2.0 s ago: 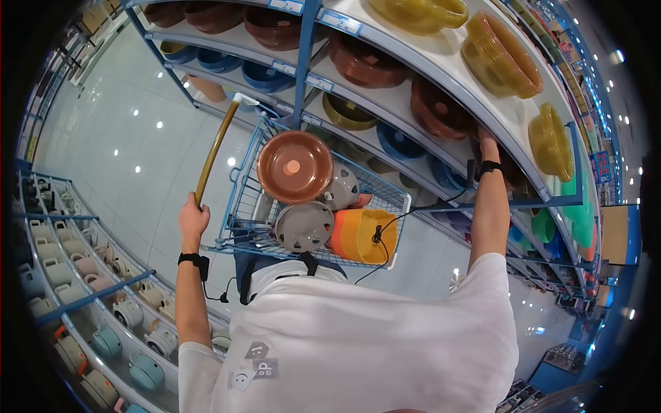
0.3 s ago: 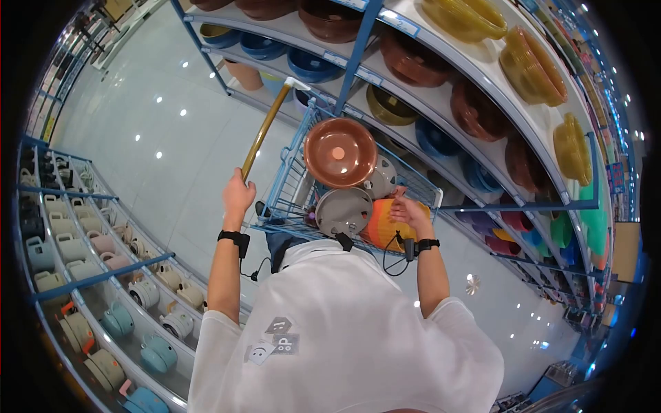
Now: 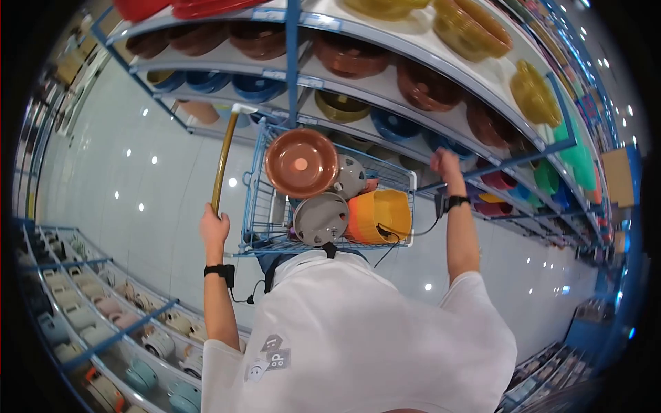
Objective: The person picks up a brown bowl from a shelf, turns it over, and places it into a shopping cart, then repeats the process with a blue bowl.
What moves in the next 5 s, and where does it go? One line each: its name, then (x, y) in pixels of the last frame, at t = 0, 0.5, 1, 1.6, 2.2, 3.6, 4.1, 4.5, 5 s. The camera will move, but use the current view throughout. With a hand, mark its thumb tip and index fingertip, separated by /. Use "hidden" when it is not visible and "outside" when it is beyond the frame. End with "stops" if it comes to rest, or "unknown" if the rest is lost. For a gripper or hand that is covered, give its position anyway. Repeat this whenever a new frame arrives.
translucent brown plastic bowl: (428, 87) (426, 87) (426, 86) (426, 84) (428, 83) (301, 162) stops
right hand: (436, 150)/(434, 155) (455, 93)/(458, 104) (449, 96)/(457, 100) (451, 96)/(451, 97) (455, 89)/(457, 91) (354, 183)/(358, 184) (446, 132)/(444, 135) (452, 99)/(453, 105) (448, 99)/(448, 101)

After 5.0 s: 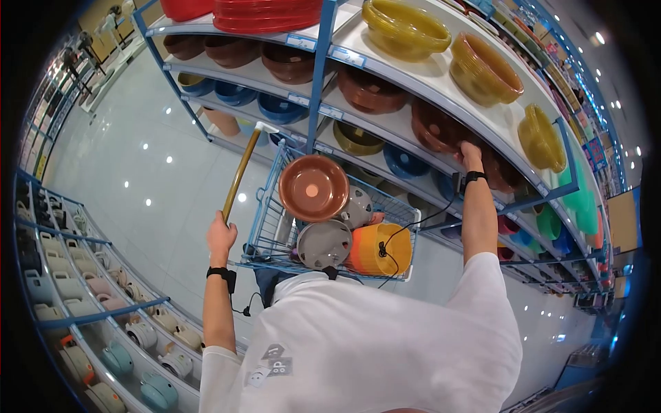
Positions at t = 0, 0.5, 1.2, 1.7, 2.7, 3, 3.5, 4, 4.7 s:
blue wire shopping cart: (328, 217) (324, 217) (320, 219) (315, 220) (330, 219) (331, 219) (328, 218) (323, 217) (322, 217)
translucent brown plastic bowl: (439, 128) (441, 126) (442, 132) (345, 199) (314, 187) stops
right hand: (458, 142)/(459, 144) (464, 138)/(465, 136) (472, 157)/(472, 158) (378, 207)/(379, 206) (463, 160)/(460, 164) (446, 138)/(449, 140) (437, 141)/(439, 139) (439, 139)/(441, 138) (443, 135)/(446, 127)

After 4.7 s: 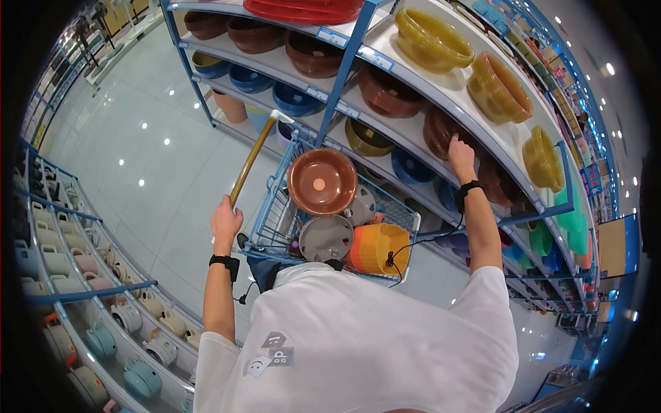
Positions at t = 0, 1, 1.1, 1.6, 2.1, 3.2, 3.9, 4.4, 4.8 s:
translucent brown plastic bowl: (449, 134) (451, 136) (456, 139) (383, 185) (322, 181) stops
translucent brown plastic bowl: hidden hidden hidden (446, 136) (446, 136) (449, 136) (448, 136) (454, 138) (394, 180)
right hand: (453, 145)/(457, 138) (461, 149)/(468, 150) (461, 157)/(468, 157) (393, 214)/(400, 208) (346, 241)/(346, 220) (447, 155)/(453, 150) (454, 143)/(456, 143) (460, 166)/(463, 163) (408, 222)/(410, 215)

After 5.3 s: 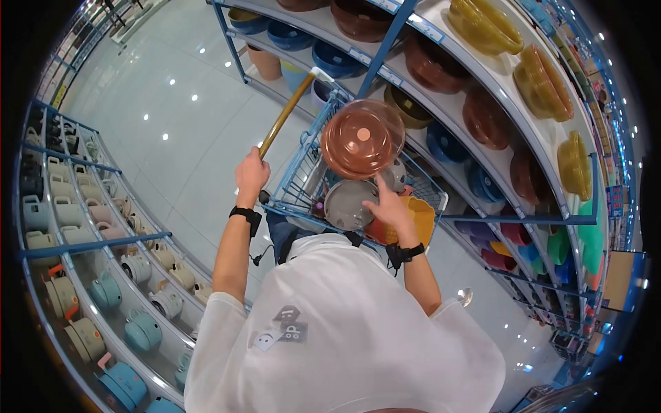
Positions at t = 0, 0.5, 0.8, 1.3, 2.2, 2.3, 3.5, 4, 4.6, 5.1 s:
blue wire shopping cart: (357, 178) (365, 179) (368, 184) (366, 186) (328, 182) (320, 180) (255, 142) (235, 124) (238, 108) (250, 93)
translucent brown plastic bowl: (364, 137) (257, 57) stops
left hand: (263, 163)/(257, 156) (263, 162)/(258, 153) (262, 161)/(256, 153) (266, 156)/(257, 161) (243, 170)/(237, 179) (236, 169)/(232, 176) (160, 131)/(158, 136) (153, 111)/(152, 113) (167, 86)/(167, 87) (179, 74)/(176, 77)
right hand: (368, 200)/(378, 178) (407, 215)/(412, 204) (518, 259)/(525, 250) (483, 281)/(482, 279) (370, 264)/(369, 263) (358, 260)/(357, 261) (309, 227)/(323, 222) (283, 207)/(296, 202) (267, 187)/(290, 180) (283, 170)/(302, 164)

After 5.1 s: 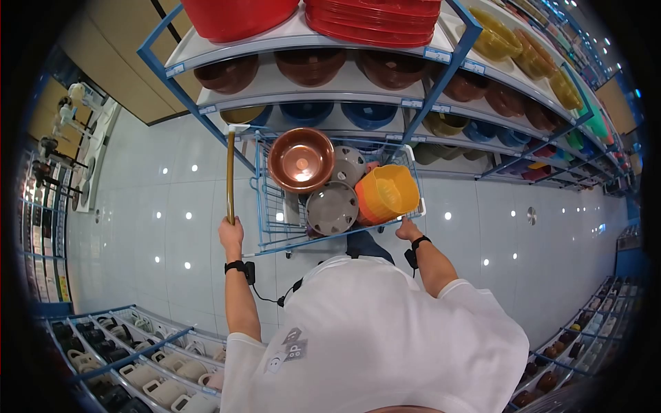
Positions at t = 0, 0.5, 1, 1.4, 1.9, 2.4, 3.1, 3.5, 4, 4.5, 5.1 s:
blue wire shopping cart: (330, 190) (331, 181) (330, 177) stops
smoky translucent bowl with square sticker: (393, 69) (393, 69) (389, 69) (391, 71) (388, 71) (389, 67) (354, 128) (336, 198) stops
right hand: (399, 232)/(404, 217) (410, 207)/(412, 207) (399, 79)/(403, 70) (396, 75)/(395, 75) (399, 69)/(399, 68) (401, 63)/(404, 64) (382, 153)/(384, 159) (364, 202)/(368, 207) (372, 218)/(376, 203) (399, 133)/(400, 130) (400, 76)/(401, 72)

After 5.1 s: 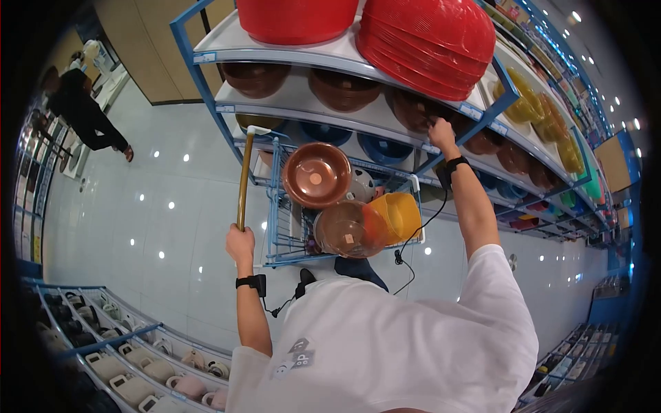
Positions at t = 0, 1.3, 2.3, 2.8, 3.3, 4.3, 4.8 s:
smoky translucent bowl with square sticker: (417, 110) (417, 109) (364, 219) (356, 229) stops
right hand: (430, 122)/(431, 118) (438, 115)/(443, 114) (384, 246)/(384, 245) (371, 248)/(370, 241) (401, 222)/(401, 213) (427, 119)/(425, 119) (431, 119)/(429, 116)

